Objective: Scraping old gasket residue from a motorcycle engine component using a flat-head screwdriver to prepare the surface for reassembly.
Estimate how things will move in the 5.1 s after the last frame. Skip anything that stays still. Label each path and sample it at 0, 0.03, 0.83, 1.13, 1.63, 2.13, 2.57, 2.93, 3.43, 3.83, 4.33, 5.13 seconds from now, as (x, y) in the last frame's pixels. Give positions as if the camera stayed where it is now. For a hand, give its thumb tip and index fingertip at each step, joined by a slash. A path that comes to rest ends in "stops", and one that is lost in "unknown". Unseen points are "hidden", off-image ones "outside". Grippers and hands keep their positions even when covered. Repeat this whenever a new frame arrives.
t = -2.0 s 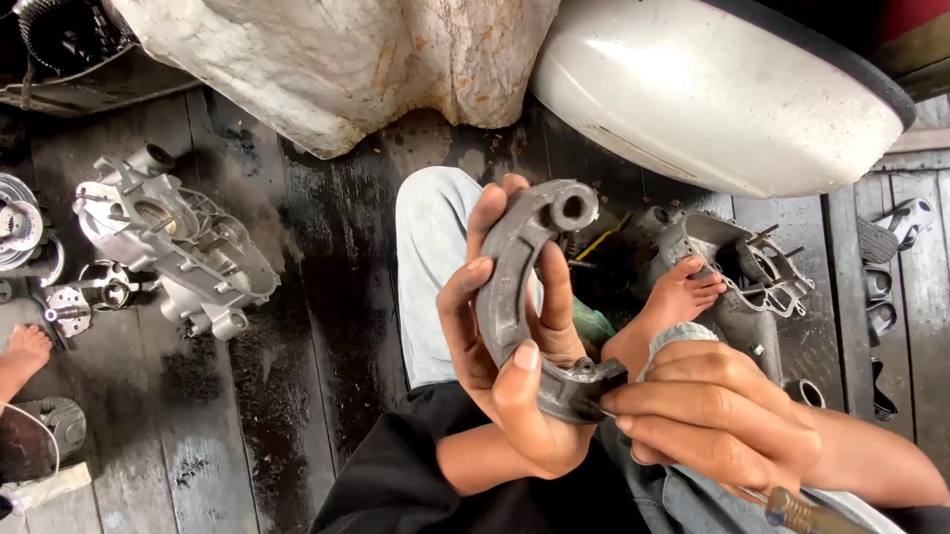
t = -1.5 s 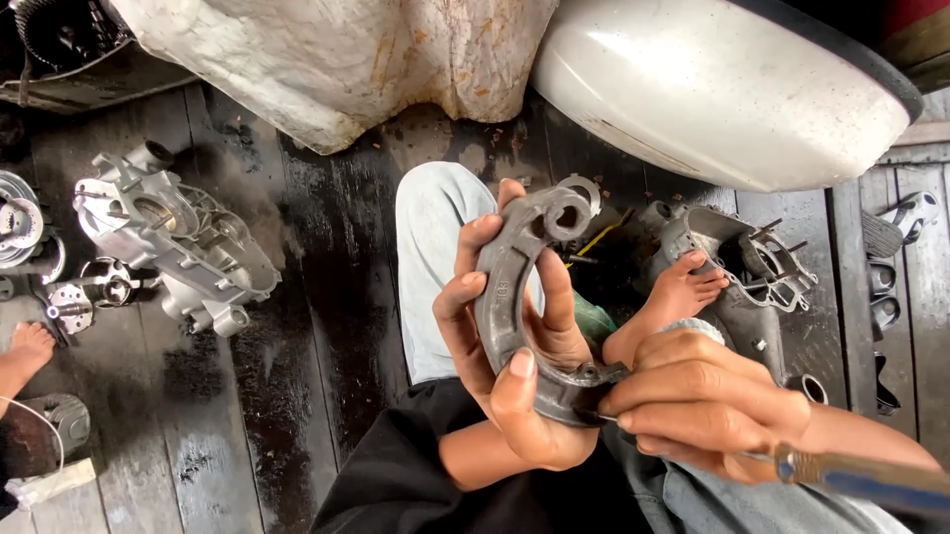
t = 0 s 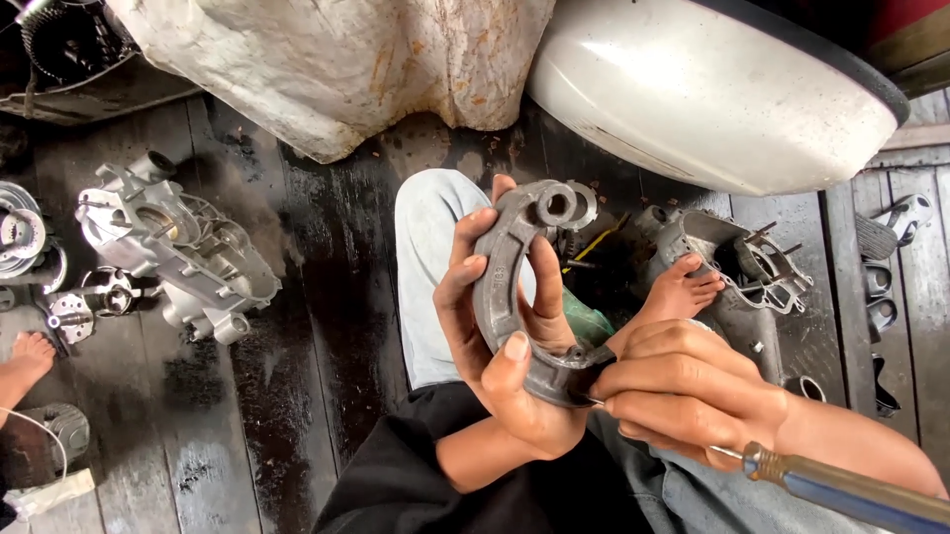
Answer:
curved grey metal brake shoe: (496, 297) (497, 297) (597, 287) (620, 296) (620, 293) (604, 287) (472, 343) (464, 354) (462, 370) (468, 363) (477, 363) (489, 331)
blue-handled flat-head screwdriver: (757, 461) (760, 461) (777, 473) (786, 474) (778, 463) (787, 462) (834, 460) (822, 466) (834, 459) (826, 469) (828, 456) (799, 500)
left hand: (527, 330)/(483, 268) (528, 332)/(485, 270) (615, 318)/(662, 236) (644, 318)/(696, 251) (642, 312)/(700, 253) (622, 315)/(662, 245) (514, 383)/(473, 349) (512, 396)/(468, 384) (520, 420)/(471, 402) (521, 407)/(466, 402) (530, 413)/(471, 407) (540, 390)/(513, 353)
right hand: (610, 424)/(610, 400) (612, 424)/(611, 400) (627, 452)/(629, 419) (628, 453)/(629, 417) (628, 444)/(627, 409) (639, 446)/(639, 413) (682, 435)/(667, 407) (663, 439)/(649, 409) (675, 438)/(672, 409) (665, 449)/(656, 422) (682, 469)/(657, 438) (636, 422)/(619, 413)

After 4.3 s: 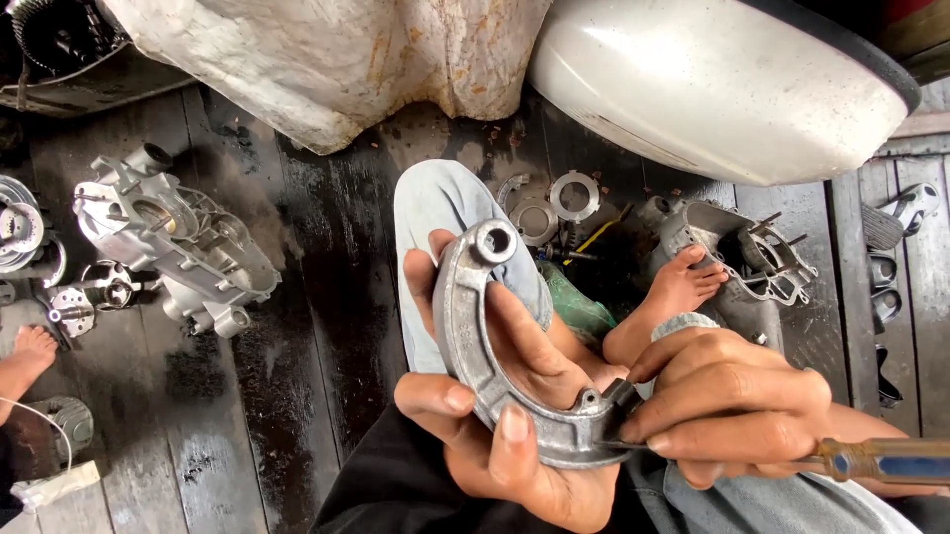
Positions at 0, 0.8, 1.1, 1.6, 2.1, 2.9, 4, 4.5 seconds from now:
curved grey metal brake shoe: (473, 365) (485, 332) (548, 285) (570, 282) (600, 277) (552, 293) (487, 309) (516, 306)
blue-handled flat-head screwdriver: (834, 460) (803, 503) (658, 466) (679, 456) (679, 469) (810, 444) (859, 375) (829, 473)
left hand: (527, 416)/(467, 410) (538, 392)/(510, 355) (577, 306)/(564, 260) (600, 304)/(595, 260) (612, 306)/(619, 260) (589, 323)/(579, 272) (521, 388)/(475, 336) (548, 378)/(502, 337)
right hand: (683, 471)/(658, 439) (637, 421)/(619, 413) (613, 378)/(576, 381) (619, 385)/(611, 393) (595, 389)/(597, 406) (720, 398)/(680, 373) (732, 432)/(718, 404) (693, 480)/(702, 458)

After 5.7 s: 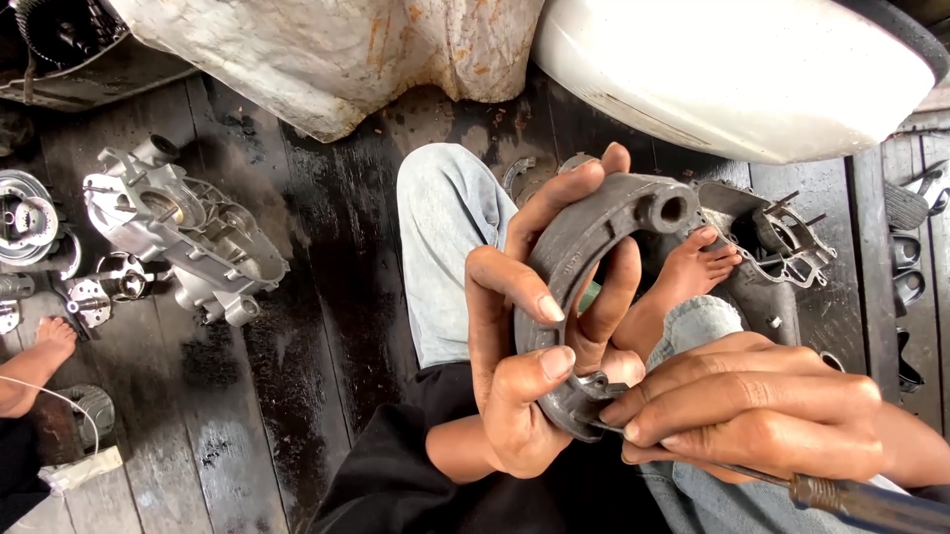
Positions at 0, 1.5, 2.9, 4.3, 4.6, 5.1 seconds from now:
curved grey metal brake shoe: (557, 274) (533, 279) (448, 346) (449, 363) (451, 350) (455, 354)
blue-handled flat-head screwdriver: (803, 491) (771, 512) (774, 482) (790, 482) (776, 491) (792, 487)
left hand: (569, 348)/(542, 306) (555, 322)/(515, 293) (489, 363)/(438, 369) (492, 420)/(439, 424) (494, 402)/(440, 400) (496, 403)/(442, 409)
right hand: (672, 474)/(667, 454) (636, 456)/(655, 454) (636, 446)/(657, 432) (628, 440)/(668, 419) (629, 441)/(658, 430) (654, 453)/(669, 426)

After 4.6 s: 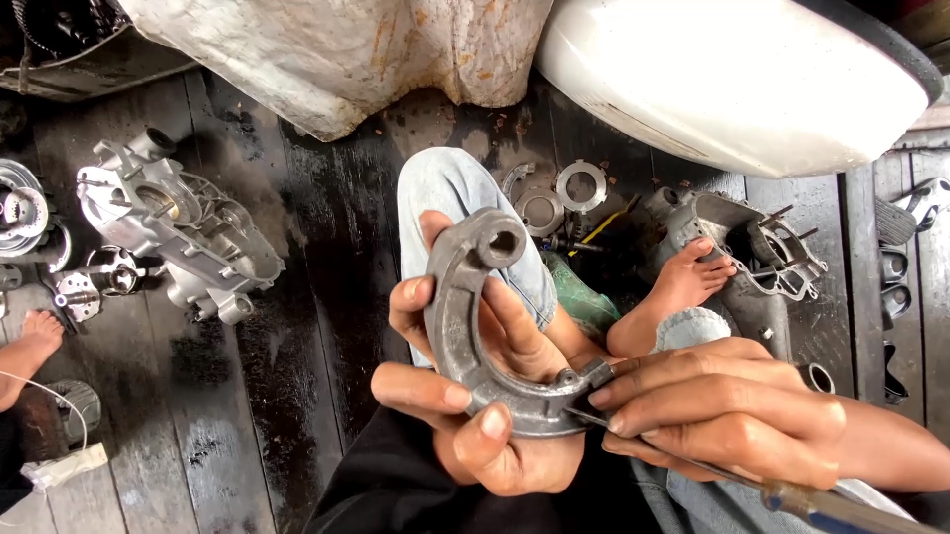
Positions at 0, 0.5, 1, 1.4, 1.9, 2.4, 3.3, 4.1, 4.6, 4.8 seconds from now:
curved grey metal brake shoe: (459, 350) (462, 354) (476, 333) (525, 289) (567, 268) (591, 266) (572, 266) (593, 291) (599, 278) (612, 285)
blue-handled flat-head screwdriver: (778, 495) (793, 491) (777, 482) (783, 503) (783, 512) (766, 524) (696, 462) (721, 445) (816, 442) (781, 453)
left hand: (501, 402)/(446, 399) (503, 404)/(448, 408) (513, 375)/(466, 370) (542, 346)/(519, 316) (567, 330)/(558, 292) (588, 320)/(588, 278) (575, 301)/(576, 260) (605, 280)/(611, 236) (582, 296)/(607, 255) (594, 310)/(622, 264)
right hand: (632, 444)/(662, 433) (656, 456)/(672, 430) (634, 447)/(663, 431) (650, 463)/(660, 442) (644, 467)/(658, 449) (619, 471)/(647, 458) (604, 371)/(577, 377) (621, 393)/(597, 381) (696, 427)/(691, 404) (679, 461)/(654, 416)

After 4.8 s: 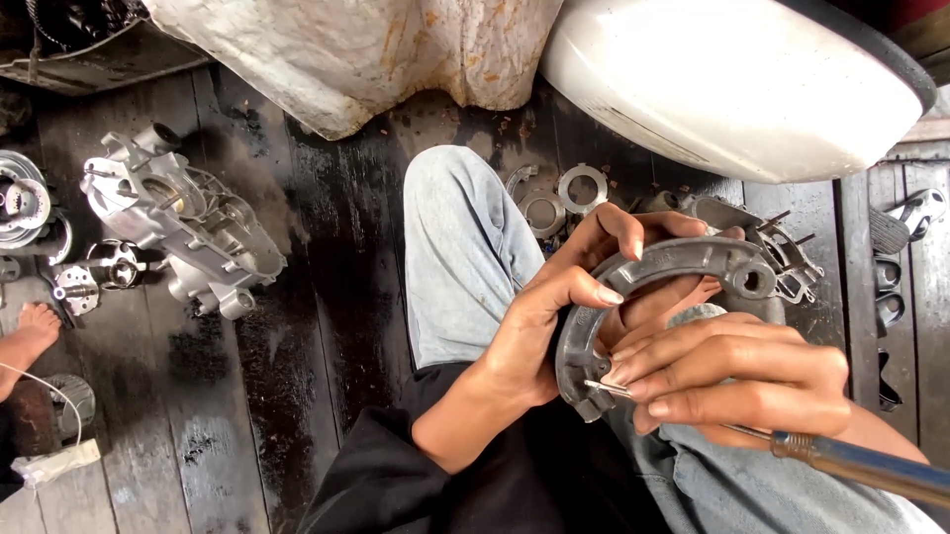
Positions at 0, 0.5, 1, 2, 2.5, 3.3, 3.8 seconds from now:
curved grey metal brake shoe: (617, 279) (609, 273) (626, 282) (670, 300) stops
blue-handled flat-head screwdriver: (784, 444) (768, 457) (767, 458) (750, 455) (739, 454) (741, 444) (748, 445)
left hand: (600, 303)/(628, 259) (603, 303)/(615, 253) (612, 315)/(633, 266) (621, 321)/(650, 292) (621, 321)/(640, 291) (613, 303)/(636, 281) (619, 310)/(640, 283)
right hand: (683, 452)/(658, 409) (634, 421)/(649, 403) (639, 453)/(645, 418) (661, 436)/(630, 403) (636, 403)/(625, 345) (623, 397)/(641, 368) (615, 388)/(650, 378)

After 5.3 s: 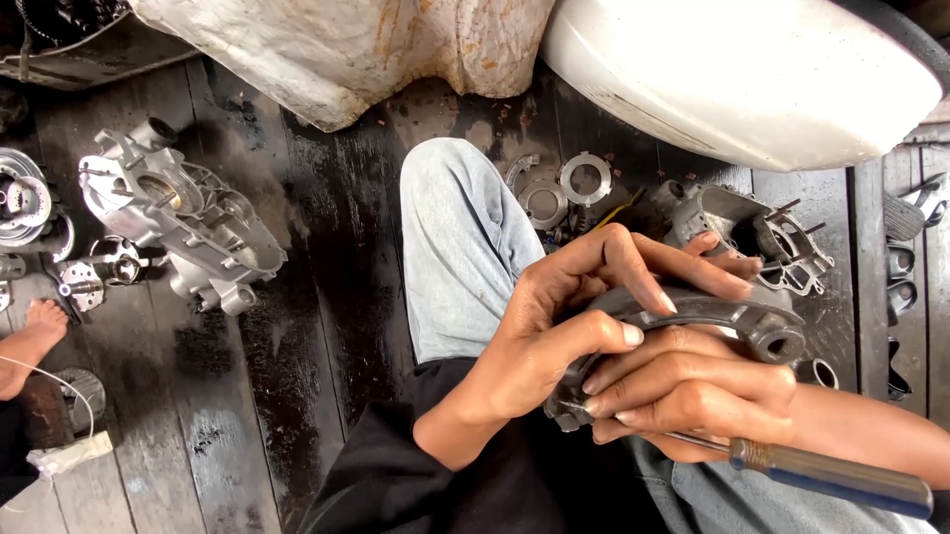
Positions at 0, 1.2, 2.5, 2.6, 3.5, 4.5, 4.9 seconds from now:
curved grey metal brake shoe: (661, 309) (648, 312) (639, 307) (642, 307) (650, 311) (668, 280) (663, 291)
blue-handled flat-head screwdriver: (742, 452) (748, 444) (747, 441) (749, 442) (746, 453) (774, 427) (765, 439)
left hand: (622, 344)/(643, 326) (626, 344)/(646, 337) (639, 342)/(654, 330) (639, 336)/(656, 328) (643, 327)/(659, 328) (603, 263)/(722, 272) (587, 258)/(711, 298)
right hand: (623, 444)/(623, 421) (614, 427)/(637, 427) (601, 419)/(641, 423) (604, 418)/(640, 414) (642, 434)/(644, 415) (628, 370)/(670, 372) (617, 390)/(668, 401)

